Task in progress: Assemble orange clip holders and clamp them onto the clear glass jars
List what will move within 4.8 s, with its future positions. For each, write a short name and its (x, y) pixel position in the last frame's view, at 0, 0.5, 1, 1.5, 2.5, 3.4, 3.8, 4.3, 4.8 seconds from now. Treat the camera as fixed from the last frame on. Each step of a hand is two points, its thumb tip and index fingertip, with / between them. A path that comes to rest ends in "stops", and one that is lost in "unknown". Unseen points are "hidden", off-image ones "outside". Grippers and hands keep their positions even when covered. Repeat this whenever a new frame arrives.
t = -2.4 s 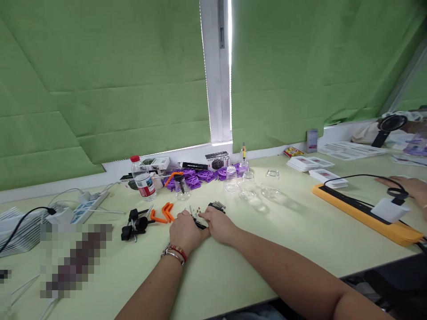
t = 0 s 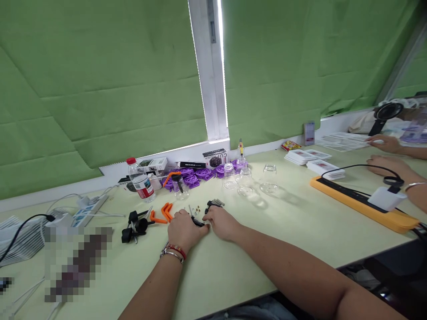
black pump head with metal spout: hidden hidden hidden (189, 226) (176, 227) stops
black plastic tube with side nub: (198, 222) (199, 229) (202, 225) (212, 217) (208, 218) (209, 217) hidden hidden hidden
small black piston rod: hidden hidden hidden hidden hidden (212, 209) (222, 195) (219, 196) (218, 197)
left hand: (207, 224)/(187, 216) (205, 230)/(186, 221) (205, 230)/(184, 224) (199, 225)/(181, 220) (202, 214)/(212, 218) (207, 219)/(209, 217) (210, 223)/(212, 219) (211, 220)/(211, 217) (211, 219)/(206, 213)
right hand: (211, 222)/(202, 221) (202, 223)/(196, 222) (207, 230)/(206, 231) (216, 222)/(212, 221) (214, 216)/(206, 218) (215, 211)/(210, 213) (227, 196)/(223, 195) (222, 200)/(218, 200) (214, 225)/(206, 226)

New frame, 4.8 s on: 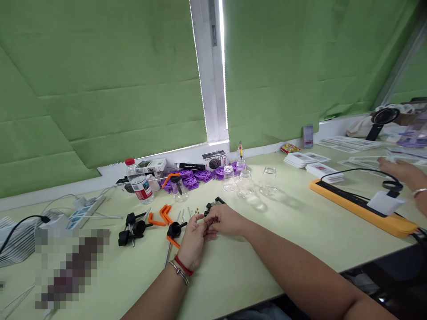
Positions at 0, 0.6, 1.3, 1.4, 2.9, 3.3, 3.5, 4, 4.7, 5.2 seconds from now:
left hand: (210, 222)/(205, 216) (215, 222)/(210, 227) (212, 222)/(206, 229) (212, 222)/(206, 229) (209, 223)/(210, 227) (208, 225)/(209, 220) (208, 227)/(210, 222) (204, 222)/(203, 219) (205, 223)/(203, 216) (160, 208)/(156, 212)
right hand: (213, 228)/(205, 230) (226, 200)/(223, 198) (225, 201)/(223, 200) (225, 202)/(223, 200) (222, 203)/(222, 206) (207, 224)/(209, 227) (207, 227)/(212, 229) (213, 199)/(211, 201) (212, 203)/(208, 204) (213, 199)/(209, 200)

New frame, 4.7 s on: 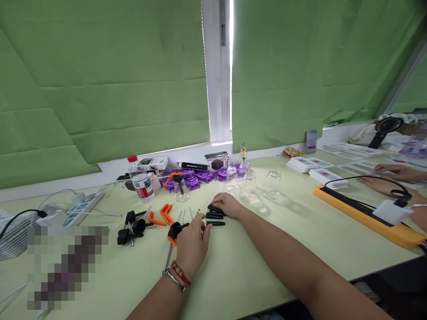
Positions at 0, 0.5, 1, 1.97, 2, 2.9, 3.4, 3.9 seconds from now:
black pump head with metal spout: (175, 230) (175, 230) (181, 234) (195, 242) (195, 242) (153, 208) (146, 204) (125, 218)
orange lever clip: (171, 241) (171, 241) (176, 241) (188, 240) (188, 240) (154, 219) (178, 224) hidden
left hand: (208, 225)/(205, 217) (162, 207)/(158, 211) unknown
right hand: (214, 205)/(210, 205) (216, 200)/(212, 201) (199, 216)/(199, 220) (200, 232)/(206, 233) (200, 233)/(205, 234) (187, 218)/(186, 224) (177, 215)/(183, 220) unknown

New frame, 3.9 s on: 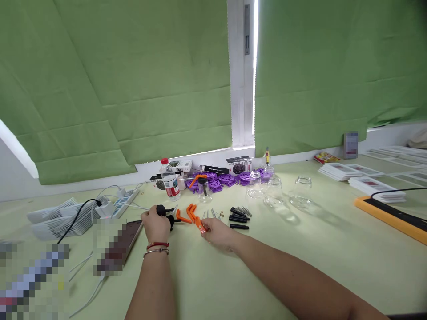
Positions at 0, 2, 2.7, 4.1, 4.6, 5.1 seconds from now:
clear glass jar: (205, 193) (207, 235) (200, 250) (200, 249) (199, 244) (192, 220)
black pump head with orange lever: (203, 180) (206, 213) (198, 212) (199, 212) (200, 208) (177, 201)
left hand: (162, 215)/(160, 206) (217, 231)/(212, 205) (203, 236)/(214, 221) (202, 234)/(212, 226) (199, 229)/(213, 215) (182, 210)/(190, 202)

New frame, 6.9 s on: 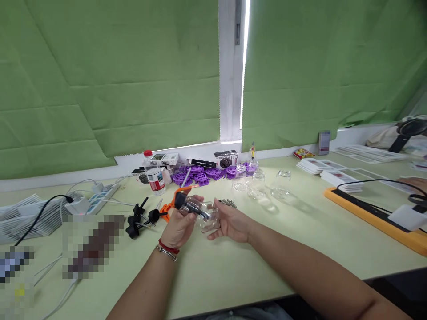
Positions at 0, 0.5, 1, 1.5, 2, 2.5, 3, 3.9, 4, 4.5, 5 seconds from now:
clear glass jar: (207, 219) (211, 216) (211, 216) (207, 216) (246, 197) (273, 204) (271, 197) (274, 193) stops
black pump head with orange lever: (180, 201) (186, 212) (187, 213) (183, 213) (169, 208) (180, 212) (188, 209) (194, 200) (196, 202) (204, 211) (203, 212)
left hand: (193, 213)/(189, 190) (190, 197)/(189, 210) (189, 198)/(189, 209) (186, 196)/(187, 209) (166, 194)/(169, 206) (186, 202)/(182, 207) (197, 205)/(187, 204) (213, 220)/(193, 192) (214, 222)/(197, 195) (217, 237)/(205, 204) (215, 233)/(203, 207)
right hand: (213, 199)/(206, 211) (212, 212)/(213, 208) (218, 207)/(211, 200) (218, 227)/(207, 206) (249, 210)/(247, 186) (274, 215)/(281, 198) (266, 205)/(276, 186) (210, 216)/(215, 229) (211, 217)/(217, 229) (211, 223)/(211, 234) (210, 223)/(213, 232)

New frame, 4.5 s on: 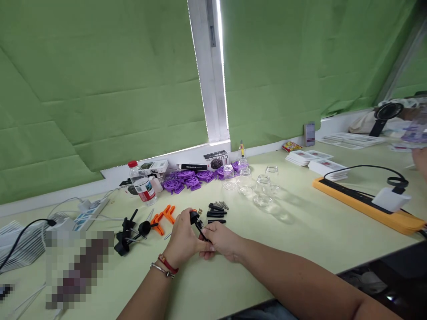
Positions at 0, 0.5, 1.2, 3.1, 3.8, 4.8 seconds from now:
black pump head with orange lever: (194, 218) (194, 219) (193, 222) (192, 221) (193, 222) (169, 212)
left hand: (210, 244)/(195, 211) (207, 239)/(194, 214) (206, 233)/(194, 222) (207, 235)/(193, 222) (207, 235)/(193, 221) (192, 229)/(178, 207)
right hand: (202, 229)/(202, 242) (201, 229)/(205, 240) (208, 232)/(198, 231) (208, 232)/(199, 234) (209, 231)/(200, 230) (214, 221)/(205, 223)

